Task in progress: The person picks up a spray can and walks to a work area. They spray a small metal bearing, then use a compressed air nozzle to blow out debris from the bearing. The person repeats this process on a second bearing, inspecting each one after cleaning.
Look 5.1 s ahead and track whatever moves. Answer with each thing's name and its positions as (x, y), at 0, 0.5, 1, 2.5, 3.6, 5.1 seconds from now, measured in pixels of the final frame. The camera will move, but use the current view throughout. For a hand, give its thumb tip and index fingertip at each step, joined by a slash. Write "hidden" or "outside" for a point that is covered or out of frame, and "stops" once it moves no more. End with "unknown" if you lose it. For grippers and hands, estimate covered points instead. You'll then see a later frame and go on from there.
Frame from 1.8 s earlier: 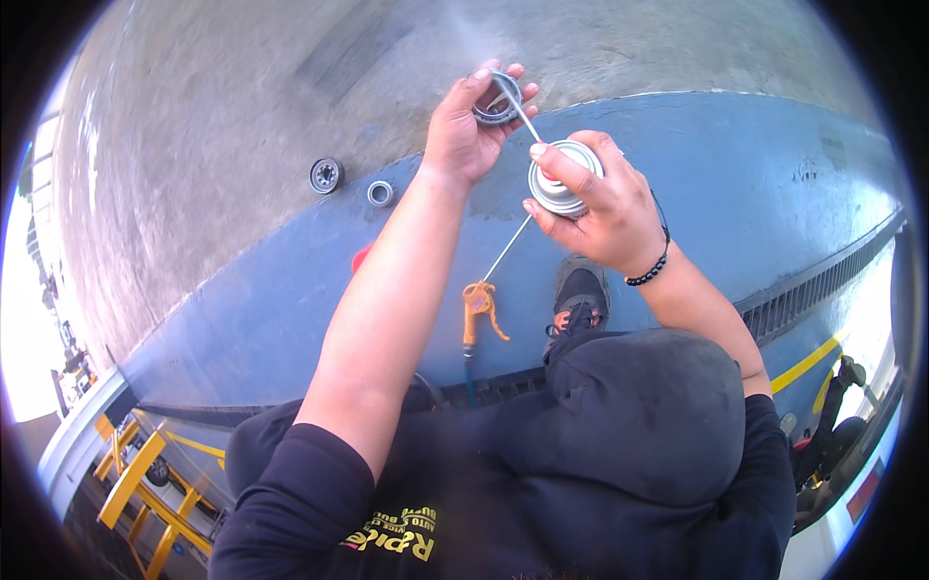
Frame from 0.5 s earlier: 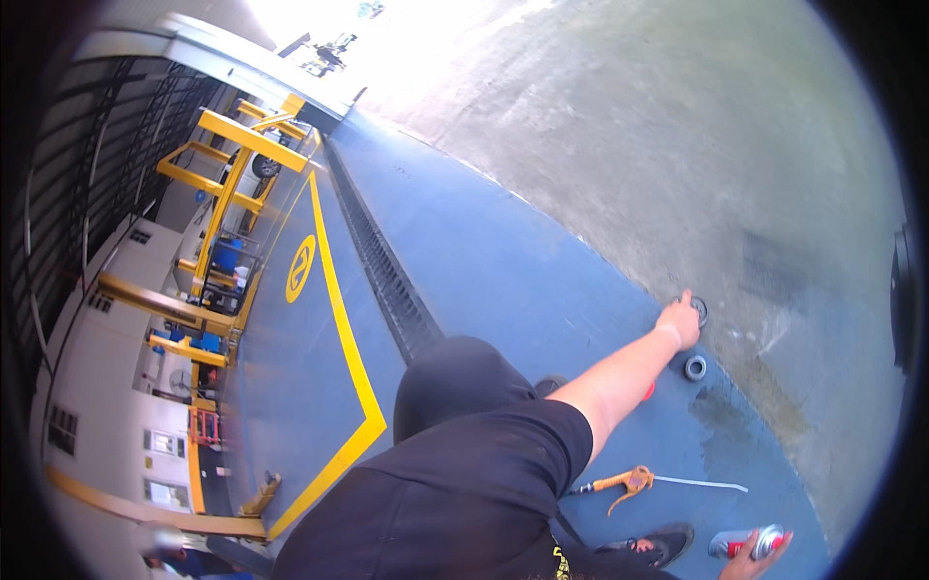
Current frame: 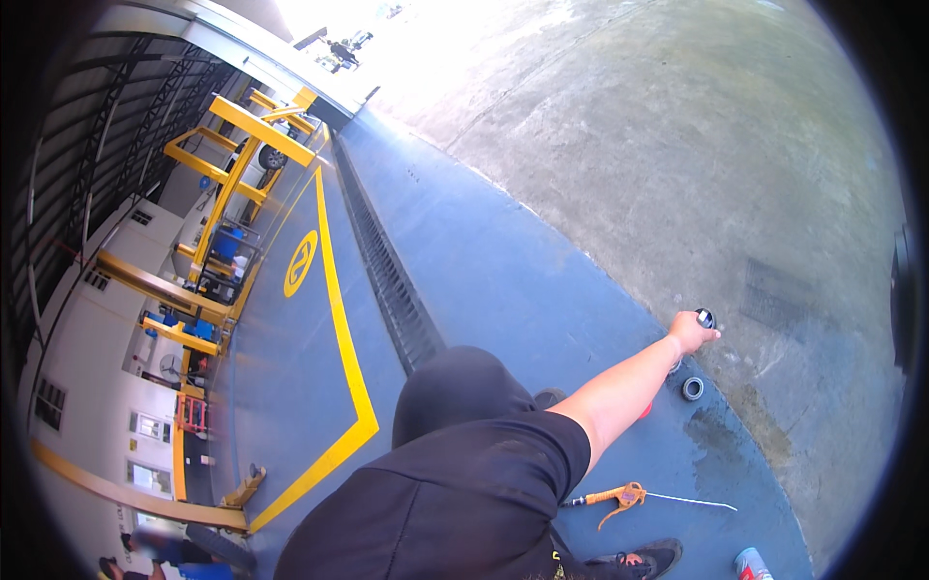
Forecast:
smaller tapered roller bearing: (692, 387) (692, 387) (692, 387) (692, 387) (692, 387) (765, 425)
round black hub cap with dial: (705, 319) (756, 357) (760, 535) (797, 561) hidden outside
silver and black hub cap: (705, 319) (759, 347) (761, 528) (789, 507) (777, 479) hidden
left hand: (717, 336)/(707, 330) (774, 362)/(769, 362) (762, 549)/(759, 546) (775, 532)/(781, 532) (759, 525)/(774, 510) (756, 423)/(760, 416)

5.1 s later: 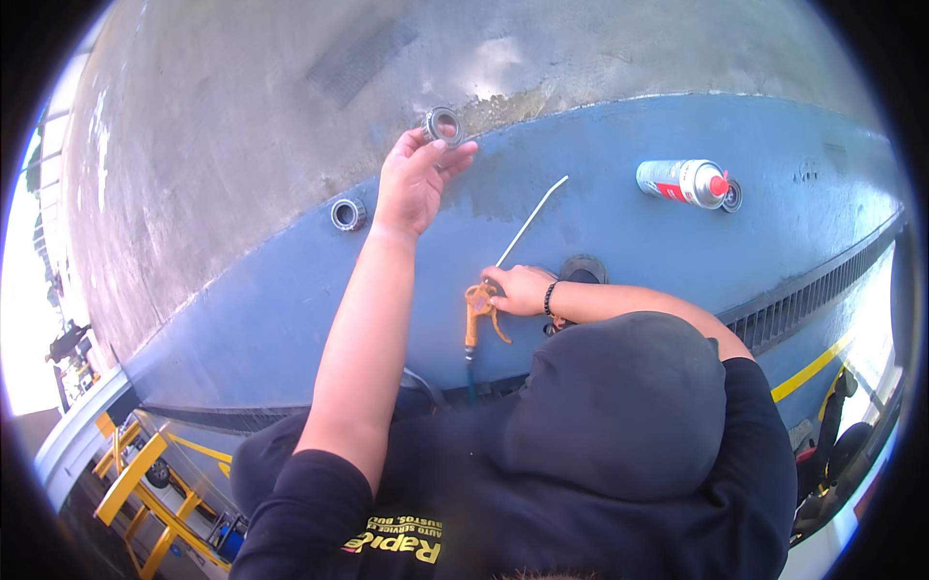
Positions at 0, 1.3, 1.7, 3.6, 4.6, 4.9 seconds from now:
smaller tapered roller bearing: (444, 128) (482, 117) (305, 56) (370, 57) (305, 73) (317, 74)
orange air blow gun with long nozzle: (480, 299) (622, 140) (588, 28) (428, 277) (383, 281) (376, 281)
left hand: (438, 139)/(440, 128) (495, 111)/(493, 104) (310, 46)/(320, 56) (361, 48)/(392, 46) (350, 42)/(350, 48) (360, 50)/(356, 58)
right hand: (499, 303)/(492, 282) (588, 157)/(613, 101) (547, 111)/(537, 48) (469, 232)/(482, 204) (449, 247)/(474, 220) (443, 247)/(468, 221)

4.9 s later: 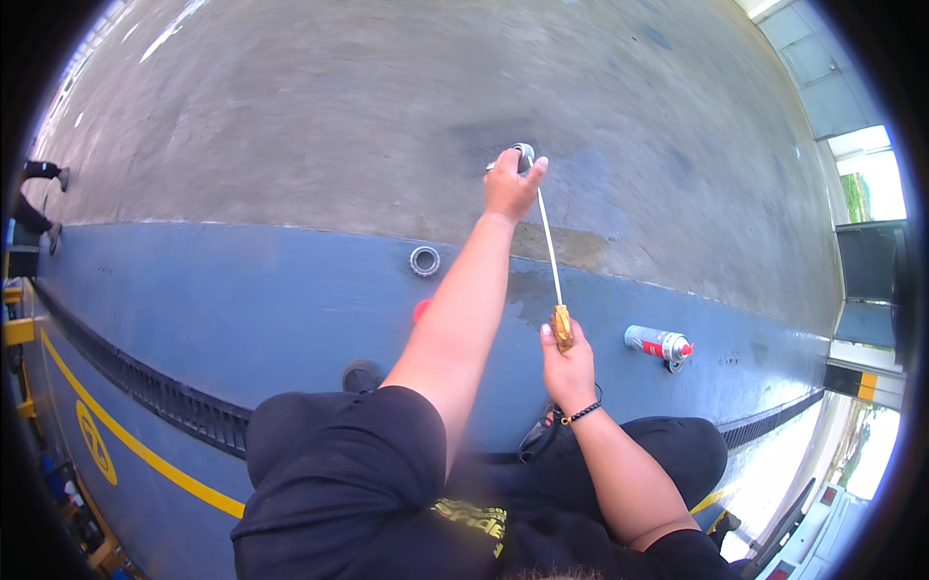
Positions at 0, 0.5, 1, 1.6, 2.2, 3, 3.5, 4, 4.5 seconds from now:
smaller tapered roller bearing: (523, 157) (515, 157) (490, 144) (565, 78) (636, 100) (620, 78) (637, 91) (762, 194) (769, 234)
left hand: (545, 161)/(525, 158) (540, 163)/(518, 161) (470, 130)/(490, 136) (540, 102)/(556, 74) (587, 125)/(630, 99) (541, 110)/(597, 58) (519, 114)/(614, 81) (743, 268)/(763, 200) (736, 266)/(767, 236)
right hand: (544, 327)/(555, 318) (542, 328)/(551, 320) (556, 338)/(567, 318) (551, 329)/(561, 309) (540, 331)/(550, 309) (534, 336)/(544, 312) (533, 336)/(542, 314) (527, 335)/(536, 312) (525, 335)/(532, 310)

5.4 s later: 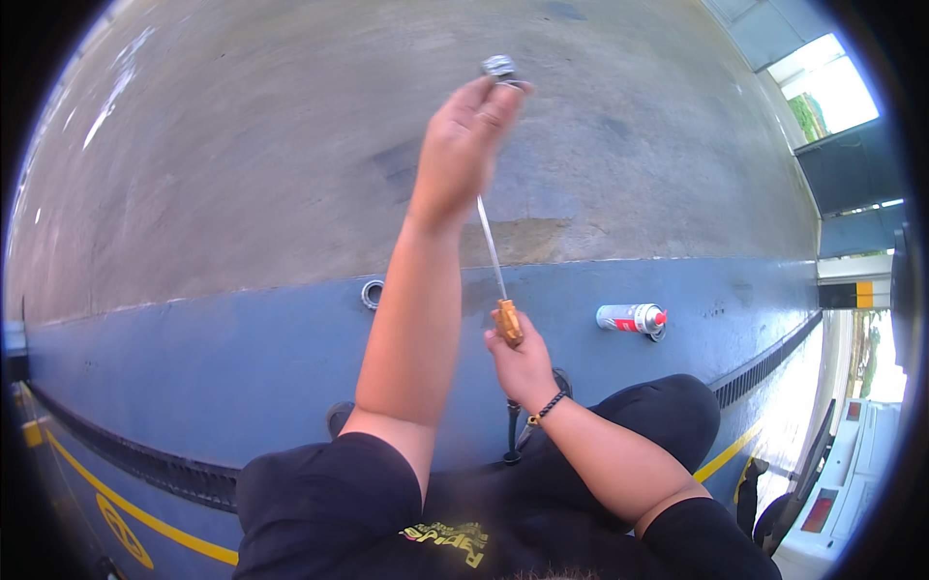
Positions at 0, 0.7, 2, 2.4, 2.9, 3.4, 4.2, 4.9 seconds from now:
smaller tapered roller bearing: (501, 70) (390, 125) (387, 153) (381, 154) (372, 155) (362, 161) stops
orange air blow gun with long nozzle: (509, 323) (498, 342) (495, 334) (497, 335) (491, 334) stops
left hand: (507, 98)/(521, 92) (365, 120)/(395, 119) (374, 144)/(376, 156) (356, 127)/(371, 154) (329, 137)/(362, 158) (329, 143)/(356, 162) (346, 146)/(352, 167) (332, 146)/(351, 166)
right hand: (487, 334)/(494, 316) (480, 359)/(481, 337) (481, 351)/(478, 332) stops

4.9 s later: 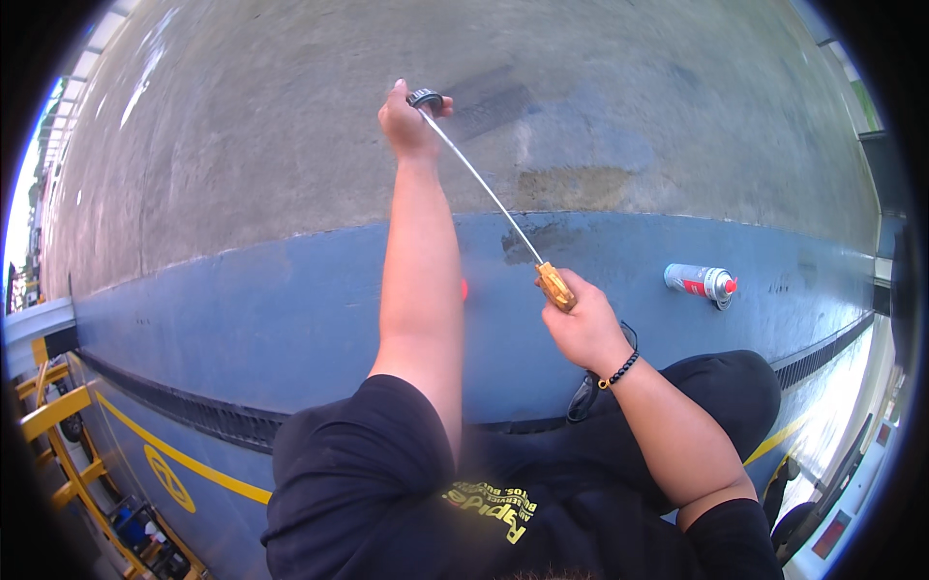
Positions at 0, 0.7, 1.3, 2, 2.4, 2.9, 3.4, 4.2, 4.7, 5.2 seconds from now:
smaller tapered roller bearing: (425, 101) (418, 105) (403, 113) (408, 118) (401, 122) (410, 123) (416, 118) (413, 122) (452, 123) (369, 232)
orange air blow gun with long nozzle: (556, 287) (564, 286) (560, 286) (556, 292) (557, 284) (560, 286) (564, 281) (561, 297) (600, 313) (589, 348)
left hand: (391, 83)/(413, 102) (404, 81)/(411, 96) (399, 89)/(392, 104) (390, 103)/(403, 99) (383, 110)/(393, 105) (400, 100)/(415, 101) (407, 96)/(428, 97) (404, 97)/(419, 97) (462, 93)/(476, 96) (375, 216)/(372, 216)
right hand: (552, 302)/(544, 282) (558, 308)/(547, 285) (546, 302)/(542, 288) (551, 309)/(542, 291) (548, 309)/(536, 293) (550, 309)/(538, 292) (557, 301)/(547, 281) (552, 321)/(538, 295) (584, 333)/(581, 303) (574, 363)/(583, 350)

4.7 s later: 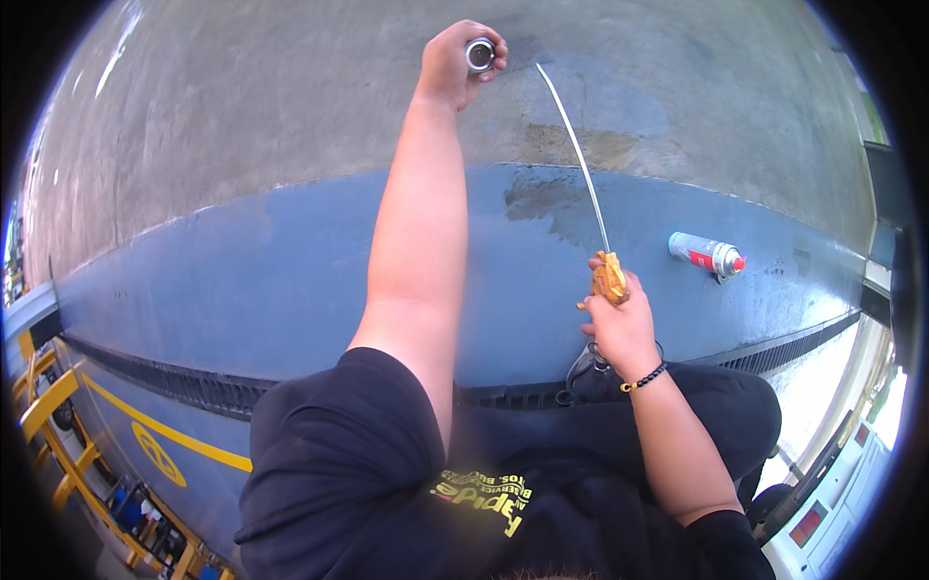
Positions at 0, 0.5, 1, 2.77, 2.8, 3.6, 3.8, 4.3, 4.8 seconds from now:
larger tapered roller bearing: (447, 183) (447, 183) (438, 188) (529, 53) (529, 52) (502, 39) (485, 43) (467, 53) (463, 57)
smaller tapered roller bearing: (479, 55) (359, 182) (348, 186) stops
orange air blow gun with long nozzle: (611, 278) (594, 312) (586, 289) (607, 255) (606, 255) (607, 249) (604, 251) (595, 248) (594, 243)
left hand: (474, 32)/(490, 37) (364, 165)/(359, 165) (430, 173)/(425, 167) (484, 32)/(491, 53) (485, 33)/(494, 48) (462, 16)/(488, 14) (444, 27)/(470, 21) (423, 38)/(460, 30) (433, 34)/(460, 32)
right hand: (594, 298)/(591, 266) (578, 328)/(586, 314) (570, 306)/(578, 289) (585, 273)/(582, 274) (585, 273)/(582, 273) (584, 262)/(584, 265) (581, 259)/(587, 265) (577, 255)/(583, 257) (576, 250)/(583, 256)

